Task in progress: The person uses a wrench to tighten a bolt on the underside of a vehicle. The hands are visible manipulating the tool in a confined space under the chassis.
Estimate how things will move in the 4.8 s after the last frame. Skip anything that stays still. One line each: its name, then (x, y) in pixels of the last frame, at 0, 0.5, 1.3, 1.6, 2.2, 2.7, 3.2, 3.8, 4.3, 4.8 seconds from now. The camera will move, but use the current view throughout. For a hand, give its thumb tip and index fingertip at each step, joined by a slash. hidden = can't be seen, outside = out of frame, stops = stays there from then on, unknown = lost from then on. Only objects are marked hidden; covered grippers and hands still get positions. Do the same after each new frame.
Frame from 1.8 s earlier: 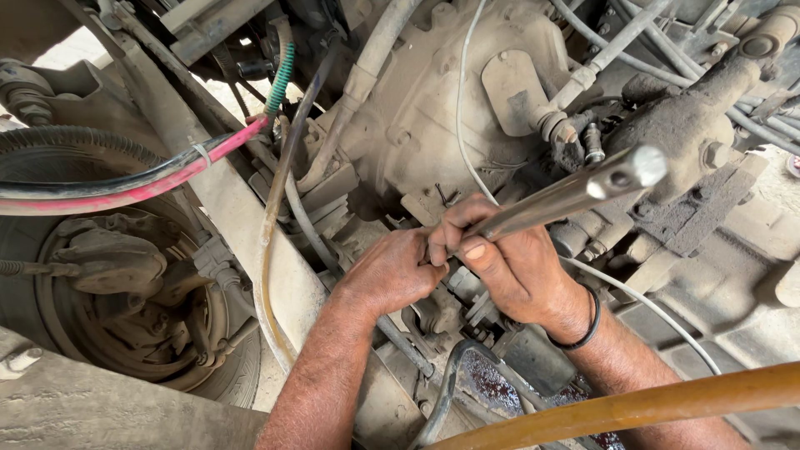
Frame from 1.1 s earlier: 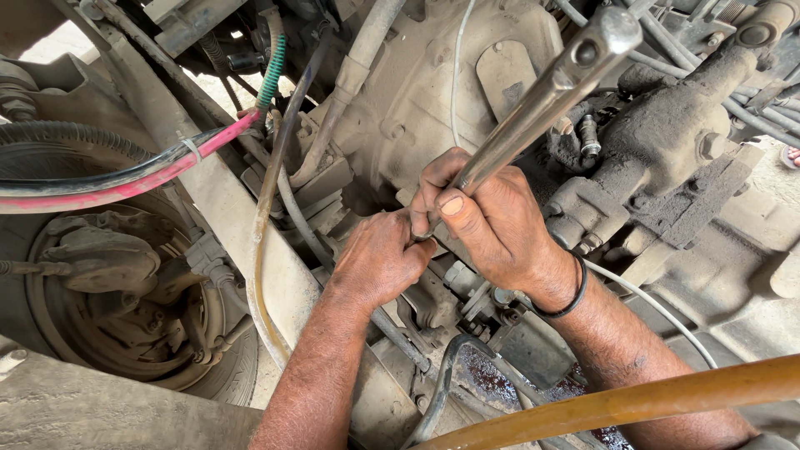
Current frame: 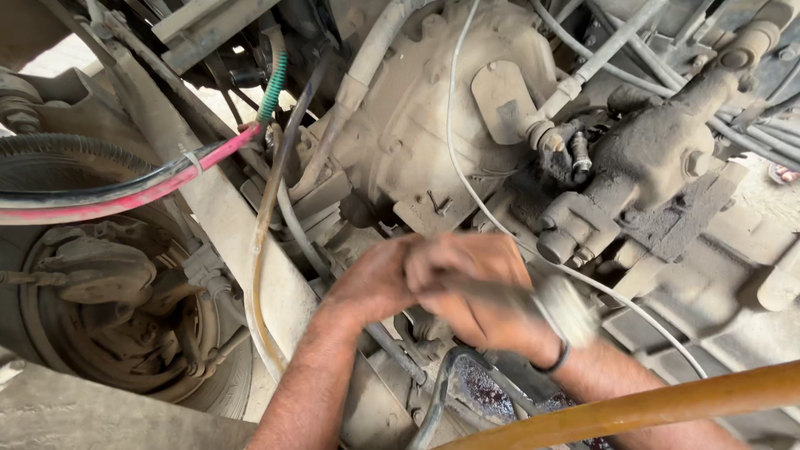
long steel socket wrench: (481, 291) (297, 144) (349, 149) (444, 150) (499, 241) (299, 139) (337, 139) (503, 198) (489, 222) (300, 152)
left hand: (435, 282)/(433, 260) (366, 209)/(365, 213) (382, 213)/(372, 211) (419, 250)/(415, 245) (427, 287)/(427, 266) (362, 198)/(367, 206) (365, 200)/(348, 197) (434, 273)/(435, 259) (426, 281)/(425, 256) (366, 207)/(354, 218)
right hand: (423, 293)/(421, 266) (252, 120)/(257, 113) (313, 73)/(333, 117) (411, 185)/(399, 192) (429, 263)/(427, 263) (262, 114)/(255, 95) (291, 77)/(310, 99) (461, 229)/(437, 238) (431, 251)/(422, 242) (256, 117)/(282, 127)

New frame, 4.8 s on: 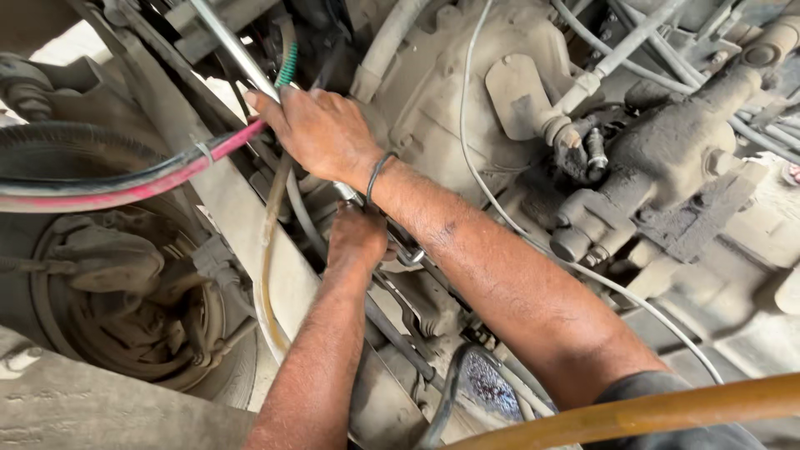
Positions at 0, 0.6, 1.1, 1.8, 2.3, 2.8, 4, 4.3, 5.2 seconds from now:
long steel socket wrench: (310, 144) (349, 142) (451, 132) (534, 269) (512, 212) (312, 137) (370, 145) (432, 134) (307, 147)
left hand: (376, 201)/(363, 211) (393, 209)/(388, 211) (423, 232)/(416, 228) (447, 282)/(446, 245) (437, 272)/(433, 250) (376, 194)/(377, 205) (394, 195)/(378, 202) (422, 228)/(420, 218) (386, 202)/(365, 186)
right hand: (267, 107)/(293, 118) (331, 97)/(336, 115) (431, 155)/(411, 169) (486, 283)/(465, 275) (442, 250)/(434, 250) (286, 117)/(269, 93) (346, 56)/(356, 104) (428, 134)/(407, 156) (265, 132)/(300, 143)

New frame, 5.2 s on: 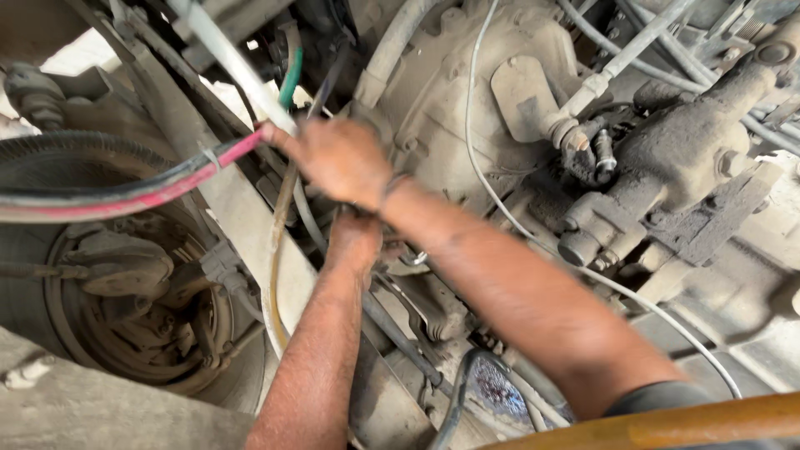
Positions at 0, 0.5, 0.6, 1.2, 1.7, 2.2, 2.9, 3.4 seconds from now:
long steel socket wrench: (312, 153) (318, 142) (330, 146) (403, 141) (548, 352) (331, 147) (304, 159) (445, 154)
left hand: (392, 206)/(371, 190) (392, 216)/(372, 202) (395, 222)/(379, 203) (420, 215)/(414, 216) (465, 317)/(458, 273) (393, 205)/(386, 199) (382, 219)/(362, 203) (434, 238)/(427, 223)
right hand: (271, 139)/(306, 148) (281, 127)/(314, 152) (283, 125)/(314, 146) (392, 139)/(384, 157) (498, 336)/(488, 314) (299, 131)/(327, 145) (277, 132)/(308, 155) (423, 177)/(417, 199)

